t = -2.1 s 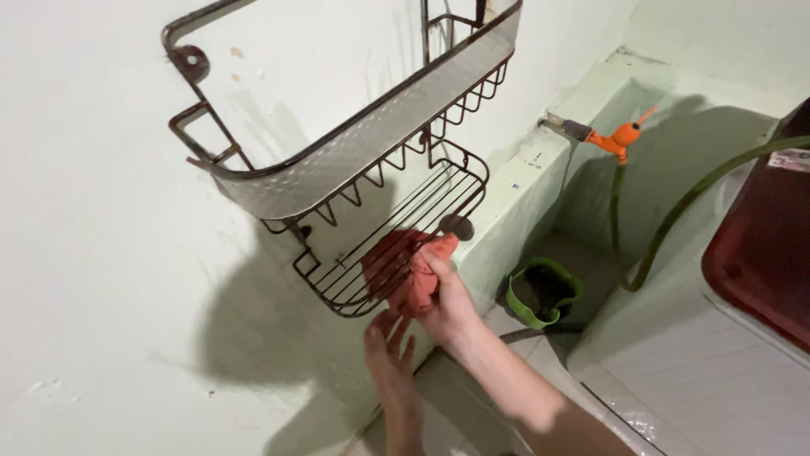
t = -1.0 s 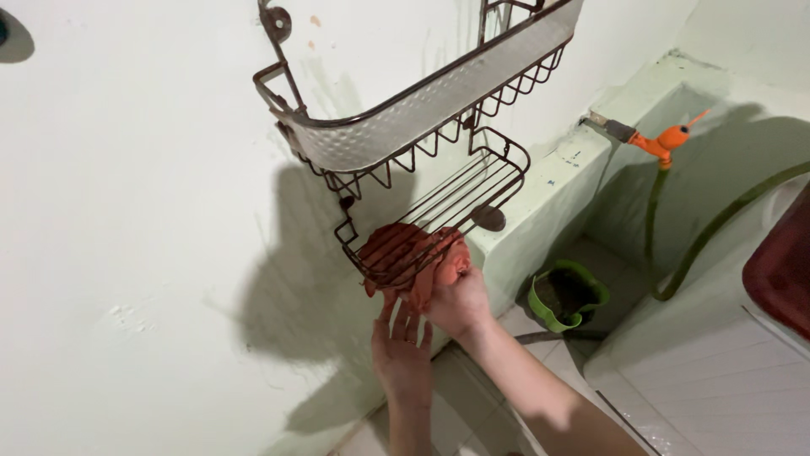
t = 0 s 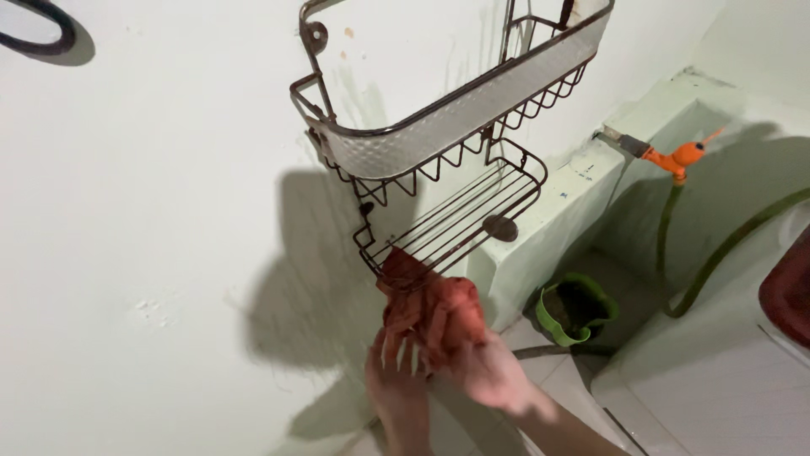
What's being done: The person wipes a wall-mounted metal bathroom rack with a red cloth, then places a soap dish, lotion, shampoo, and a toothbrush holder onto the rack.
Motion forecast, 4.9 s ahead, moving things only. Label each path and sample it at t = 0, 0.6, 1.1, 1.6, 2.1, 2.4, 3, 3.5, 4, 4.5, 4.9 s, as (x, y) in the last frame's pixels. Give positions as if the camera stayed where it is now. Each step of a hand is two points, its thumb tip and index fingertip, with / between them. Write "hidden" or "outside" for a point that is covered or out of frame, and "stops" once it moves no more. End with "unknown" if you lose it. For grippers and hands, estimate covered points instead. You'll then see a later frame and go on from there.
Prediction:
red cloth: (430, 310) (445, 279) (386, 310) (388, 284) (406, 297) (412, 317) (517, 302) (432, 283) (478, 257) (449, 247) (449, 243)
left hand: (369, 348)/(381, 331) (412, 297)/(410, 281) (357, 313)/(371, 289) (367, 269)/(350, 257) (394, 291)/(368, 284) (407, 310)/(380, 301) (444, 329)/(424, 294) (402, 267)/(408, 256) (409, 269)/(413, 258) (387, 273)/(396, 242) (388, 272)/(393, 239)
right hand: (468, 318)/(442, 307) (471, 289)/(456, 283) (418, 301)/(402, 292) (463, 334)/(454, 297) (488, 317)/(479, 296) (489, 317)/(480, 299) (510, 301)/(523, 268) (446, 306)/(438, 288) (497, 273)/(485, 243) (454, 272)/(439, 248) (457, 267)/(442, 241)

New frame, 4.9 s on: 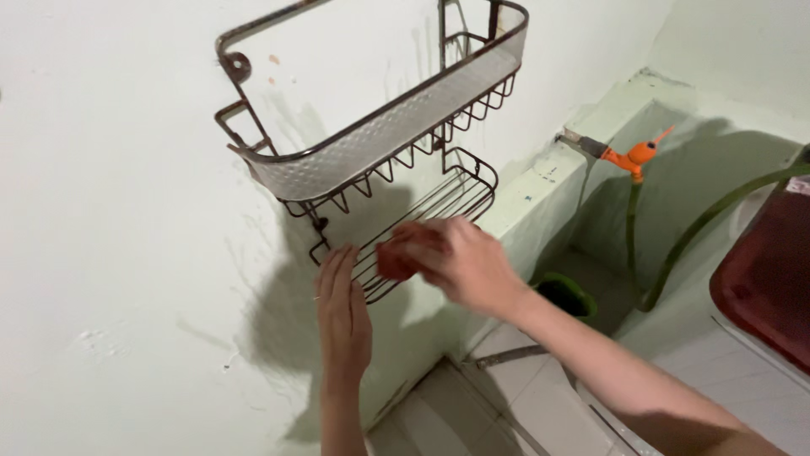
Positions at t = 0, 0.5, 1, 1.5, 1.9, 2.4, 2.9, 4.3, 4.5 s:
red cloth: (409, 250) (443, 215) (446, 229) (486, 196) (463, 168) (460, 147) (505, 188) (438, 173) (436, 181)
left hand: (351, 281)/(355, 250) (351, 280)/(355, 248) (347, 284)/(351, 253) (345, 286)/(354, 257) (375, 279)/(356, 259) (377, 284)/(357, 261) (375, 282)/(357, 260) (377, 276)/(312, 254) (372, 276)/(307, 258)
right hand: (419, 271)/(401, 248) (464, 232)/(455, 182) (466, 245)/(438, 221) (505, 211)/(476, 190) (470, 183)/(449, 170) (464, 163)/(463, 140) (511, 162)/(498, 150) (445, 179)/(432, 161) (438, 179)/(427, 168)

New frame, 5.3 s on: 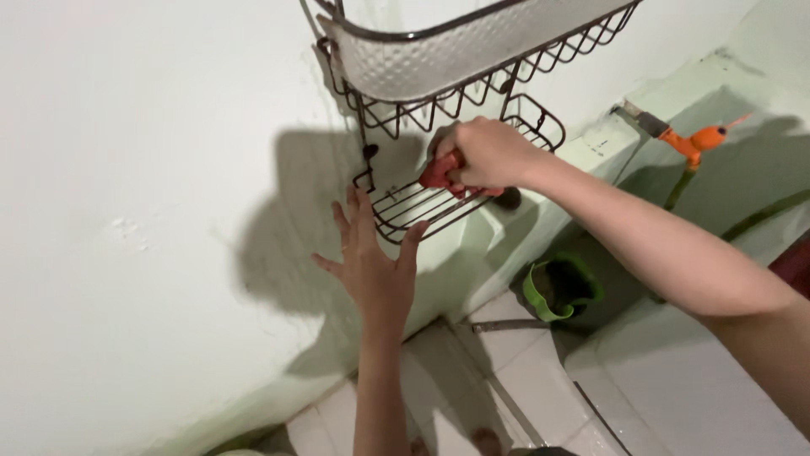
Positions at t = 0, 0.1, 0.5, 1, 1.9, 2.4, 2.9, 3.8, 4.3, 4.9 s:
red cloth: (448, 171) (443, 168) (407, 197) (397, 202) (518, 257) (418, 234) (459, 213) (455, 213) (505, 190) (577, 177)
left hand: (422, 222)/(360, 189) (420, 225)/(363, 191) (413, 226)/(365, 191) (411, 226)/(363, 192) (399, 218)/(371, 187) (395, 207)/(367, 184) (394, 210)/(368, 189) stops
right hand: (460, 177)/(439, 164) (454, 174)/(431, 170) (403, 200)/(397, 199) (395, 214)/(399, 211) (540, 235)/(512, 223) (437, 224)/(406, 210) (486, 204)/(460, 185) (483, 200)/(459, 184) (528, 181)/(503, 171) (583, 181)/(580, 155)

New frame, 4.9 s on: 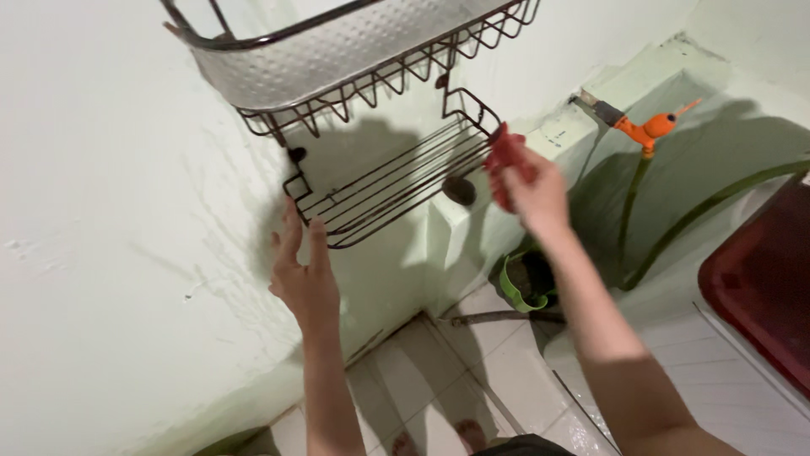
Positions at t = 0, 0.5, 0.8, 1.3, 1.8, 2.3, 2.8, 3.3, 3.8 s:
red cloth: (508, 166) (426, 226) (507, 126) (437, 186) (299, 209) (282, 202) (316, 267) (362, 237) (236, 56)
left hand: (317, 217)/(291, 197) (318, 220)/(290, 199) (315, 222)/(291, 200) (300, 222)/(292, 195) (269, 233)/(275, 207) (291, 247)/(274, 228) (332, 265)/(308, 234) (321, 269)/(306, 224) (187, 264)/(186, 198)
right hand: (512, 169)/(508, 145) (433, 235)/(406, 209) (520, 132)/(500, 99) (439, 205)/(431, 167) (306, 242)/(289, 202) (288, 234)/(282, 209) (321, 247)/(292, 227) (365, 253)/(359, 200) (172, 116)/(189, 104)

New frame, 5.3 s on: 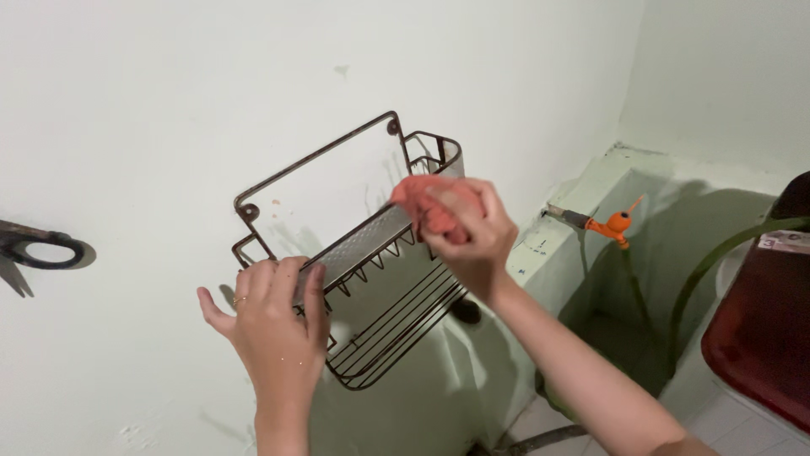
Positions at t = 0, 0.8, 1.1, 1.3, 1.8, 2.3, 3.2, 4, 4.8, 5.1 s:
red cloth: (437, 206) (441, 188) (467, 170) (461, 172) (422, 136) (378, 127) (269, 197) (224, 258) (211, 262) (265, 277)
left hand: (316, 269)/(309, 272) (313, 271)/(308, 276) (313, 269)/(309, 275) (314, 274)/(312, 278) (310, 276)/(311, 276) (313, 273)/(306, 274) (304, 275)/(298, 279) (306, 291)/(222, 283) (311, 293)/(230, 285) (231, 330)/(177, 307)
right hand: (427, 216)/(433, 188) (444, 207)/(444, 172) (475, 159)/(463, 147) (457, 147)/(447, 152) (424, 147)/(417, 126) (375, 147)/(367, 109) (294, 221)/(247, 195) (230, 279)/(216, 279) (260, 295)/(207, 296) (276, 323)/(253, 314)

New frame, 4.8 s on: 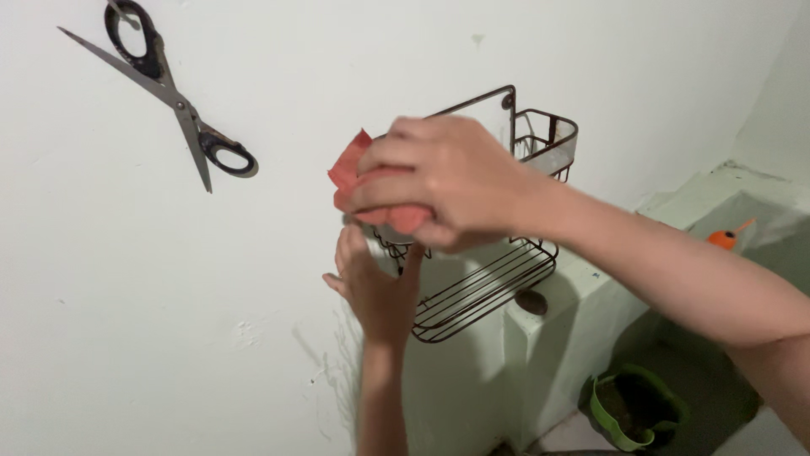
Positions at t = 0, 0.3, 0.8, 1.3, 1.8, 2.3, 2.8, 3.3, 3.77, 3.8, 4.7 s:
red cloth: (376, 186) (407, 213) (505, 227) (567, 207) (569, 172) (532, 212) (511, 230) (478, 246) (454, 259) (453, 262) (437, 306)
left hand: (424, 244)/(356, 221) (360, 256)/(319, 226) (476, 211)/(458, 183) (467, 214)/(471, 194) (460, 216)/(460, 196) (461, 213)/(462, 193) (462, 214)/(463, 193) (455, 220)/(463, 197) (458, 219)/(461, 198) stops
right hand: (407, 226)/(368, 214) (408, 257)/(392, 243) (485, 259)/(481, 240) (564, 225)/(574, 196) (578, 162)/(559, 144) (545, 193)/(531, 188) (518, 211)/(512, 210) (483, 231)/(476, 232) (459, 238)/(442, 230) (457, 240)/(439, 232) (429, 271)/(426, 272)

